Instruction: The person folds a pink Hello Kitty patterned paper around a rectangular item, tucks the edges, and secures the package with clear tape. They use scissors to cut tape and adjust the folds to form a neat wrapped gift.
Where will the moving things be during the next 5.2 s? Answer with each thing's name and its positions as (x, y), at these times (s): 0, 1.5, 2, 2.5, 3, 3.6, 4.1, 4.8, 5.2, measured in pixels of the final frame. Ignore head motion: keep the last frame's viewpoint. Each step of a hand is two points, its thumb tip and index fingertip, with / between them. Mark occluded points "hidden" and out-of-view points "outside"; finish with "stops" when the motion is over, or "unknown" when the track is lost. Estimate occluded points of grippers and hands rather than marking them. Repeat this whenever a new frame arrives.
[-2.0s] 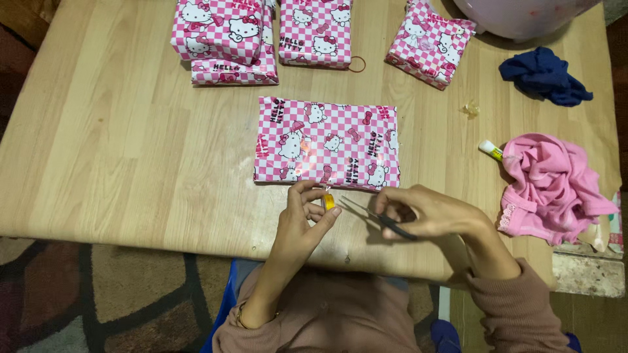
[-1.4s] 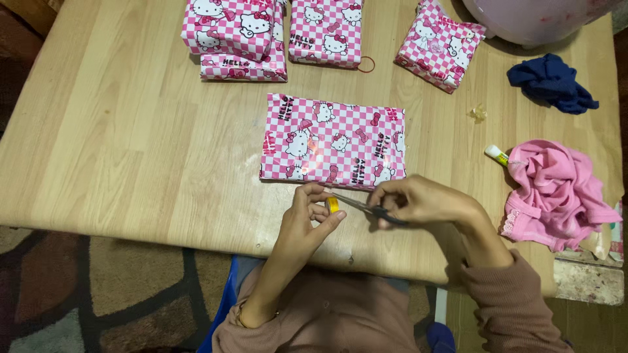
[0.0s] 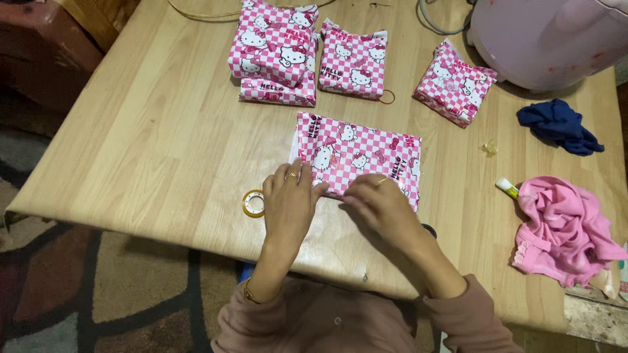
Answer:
long pink Hello Kitty wrapped package: (357, 159) (345, 157) (344, 154) (342, 155) (342, 155) (342, 155) (341, 154) (339, 156) (369, 156)
left hand: (327, 184)/(305, 163) (304, 157)/(283, 128) (303, 157)/(281, 128) (299, 148)/(273, 120) (280, 145)/(262, 120) (382, 152)/(382, 140) (344, 142)/(336, 122) (287, 146)/(271, 129) (324, 172)/(299, 141)
right hand: (351, 203)/(352, 195) (411, 157)/(415, 143) (395, 167)/(408, 143) (397, 155)/(390, 154) (402, 149)/(389, 148) (397, 155)/(387, 146) (401, 145)/(384, 148) (386, 159)/(373, 152) (418, 141)/(425, 125)

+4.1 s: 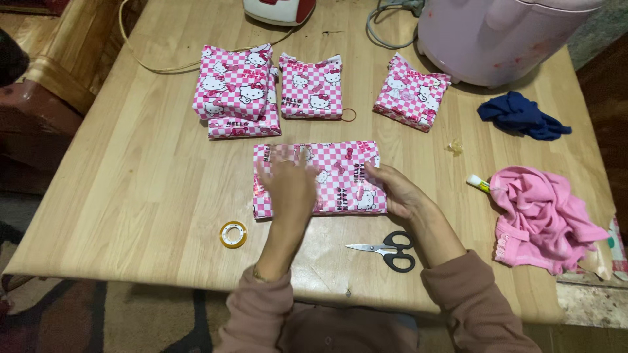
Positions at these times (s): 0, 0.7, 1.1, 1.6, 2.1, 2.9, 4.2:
long pink Hello Kitty wrapped package: (320, 178) (316, 181) (343, 177) (354, 173) (356, 171) (356, 165) (364, 167)
left hand: (314, 168)/(304, 150) (263, 179)/(247, 166) (300, 199)/(273, 173) (304, 193)/(288, 160) (297, 187)/(297, 165) (300, 204)/(302, 180) (330, 211)/(331, 202)
right hand: (369, 163)/(355, 167) (358, 178)/(347, 173) (385, 156)/(391, 140) (319, 209)/(316, 194) (316, 210)/(315, 194) (324, 216)/(313, 200) (358, 241)/(353, 233)

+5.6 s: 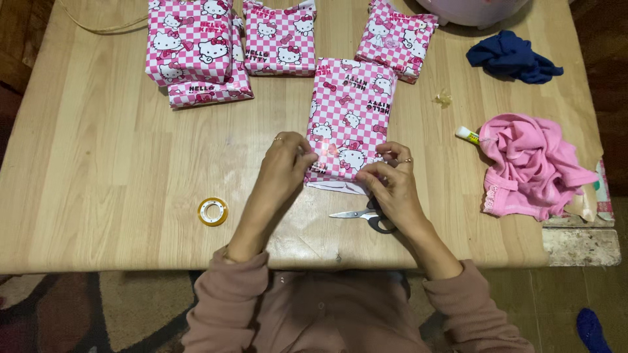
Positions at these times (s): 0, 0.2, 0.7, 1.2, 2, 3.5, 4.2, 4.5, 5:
long pink Hello Kitty wrapped package: (350, 124) (349, 120) (345, 107) (340, 106) (337, 120) (336, 163) (326, 160) (328, 156) (337, 171)
left hand: (316, 158)/(307, 150) (319, 155)/(299, 130) (313, 159)/(301, 130) (318, 176)/(294, 126) (306, 190)/(312, 176) (272, 185)/(276, 160) (282, 157)/(287, 151) (295, 175)/(287, 151) (293, 189)/(290, 165)
right hand: (356, 178)/(361, 171) (357, 169)/(392, 138) (352, 172)/(382, 129) (361, 156)/(373, 130) (363, 191)/(357, 182) (368, 181)/(366, 161) (360, 159)/(364, 147) (362, 154)/(373, 126) (348, 187)/(345, 165)

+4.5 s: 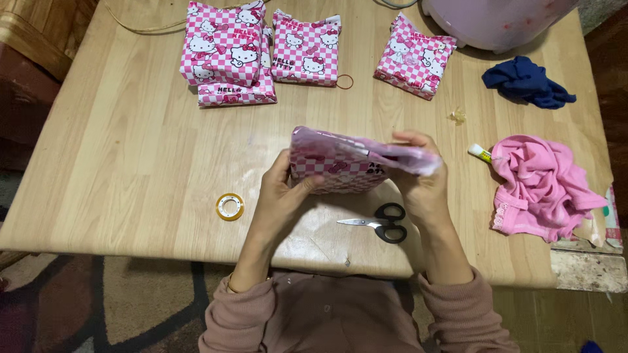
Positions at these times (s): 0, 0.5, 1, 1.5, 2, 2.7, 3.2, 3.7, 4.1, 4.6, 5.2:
long pink Hello Kitty wrapped package: (351, 163) (356, 180) (281, 117) (312, 120) (319, 147) (317, 142) (321, 145) stops
left hand: (320, 178)/(313, 156) (313, 193)/(312, 170) (293, 168)/(303, 155) (300, 171)/(311, 162) (306, 177)/(280, 157) (317, 211)/(321, 199) (301, 213)/(307, 203) (291, 212)/(295, 204) (291, 208)/(295, 199) (294, 208)/(295, 202) (297, 177)/(273, 151)
right hand: (383, 164)/(396, 138) (364, 196)/(362, 174) (396, 166)/(397, 140) (382, 186)/(384, 181) (352, 206)/(353, 195) (345, 204)/(342, 192) (336, 210)/(333, 199) (319, 212)/(324, 206) (325, 206)/(327, 201) (316, 208)/(316, 198) (343, 202)/(357, 172)

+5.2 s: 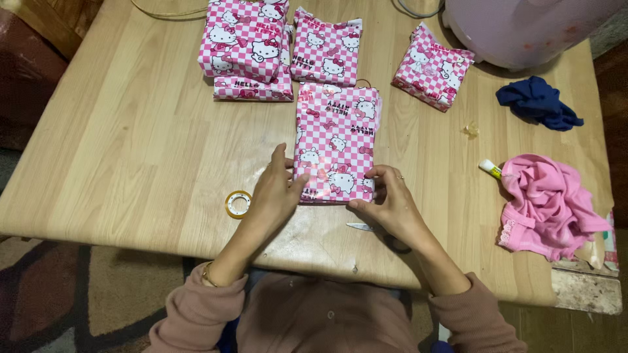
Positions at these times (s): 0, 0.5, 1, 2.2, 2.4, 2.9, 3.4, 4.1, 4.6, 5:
long pink Hello Kitty wrapped package: (336, 144) (357, 143) (360, 168) (361, 168) (366, 172) (366, 166) (368, 164) (352, 163) (381, 171) (345, 163)
left hand: (306, 175)/(283, 147) (314, 181)/(304, 147) (312, 160)/(318, 161) (324, 170)/(316, 137) (341, 166)/(329, 145) (318, 145)/(330, 139) (330, 146)/(308, 110) (324, 151)/(312, 125) (389, 157)/(396, 146) (439, 155)/(481, 133)
right hand: (351, 204)/(366, 175) (371, 189)/(399, 160) (400, 161)/(396, 155) (419, 172)/(419, 141) (419, 173)/(445, 136) (420, 152)/(445, 119) (443, 140)/(446, 118) (409, 172)/(402, 159) (414, 170)/(413, 162) (413, 171)/(412, 167)

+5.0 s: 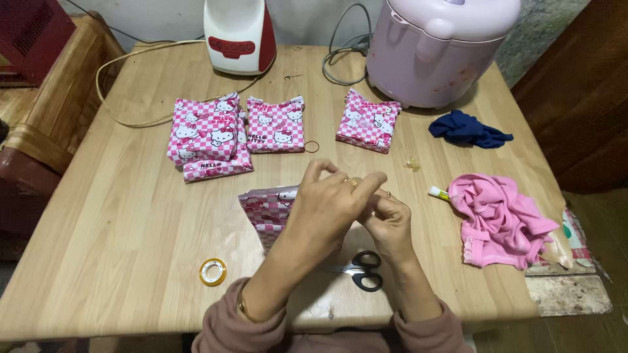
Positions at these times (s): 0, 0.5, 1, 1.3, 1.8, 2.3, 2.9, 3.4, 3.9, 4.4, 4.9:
long pink Hello Kitty wrapped package: (292, 218) (300, 213) (319, 216) (317, 223) (315, 223) (321, 224) (324, 235) (323, 237) (318, 229) (316, 212) (320, 210)
left hand: (358, 195)/(379, 172) (368, 186)/(384, 161) (286, 215)/(287, 198) (291, 220)/(295, 205) (266, 215)/(277, 202) (273, 222)/(280, 209) (279, 238)/(287, 224) (274, 239)/(279, 226) (274, 231)/(249, 214) (274, 218)/(252, 203) (275, 213)/(271, 207)
right hand: (359, 211)/(356, 209) (365, 196)/(360, 187) (363, 200)/(360, 192) (352, 214)/(349, 201) (359, 212)/(354, 202) (361, 217)/(354, 200) (358, 229)/(348, 212) (354, 229)/(351, 217) (359, 224)/(356, 215) (355, 208)/(374, 177) (355, 210)/(371, 190)

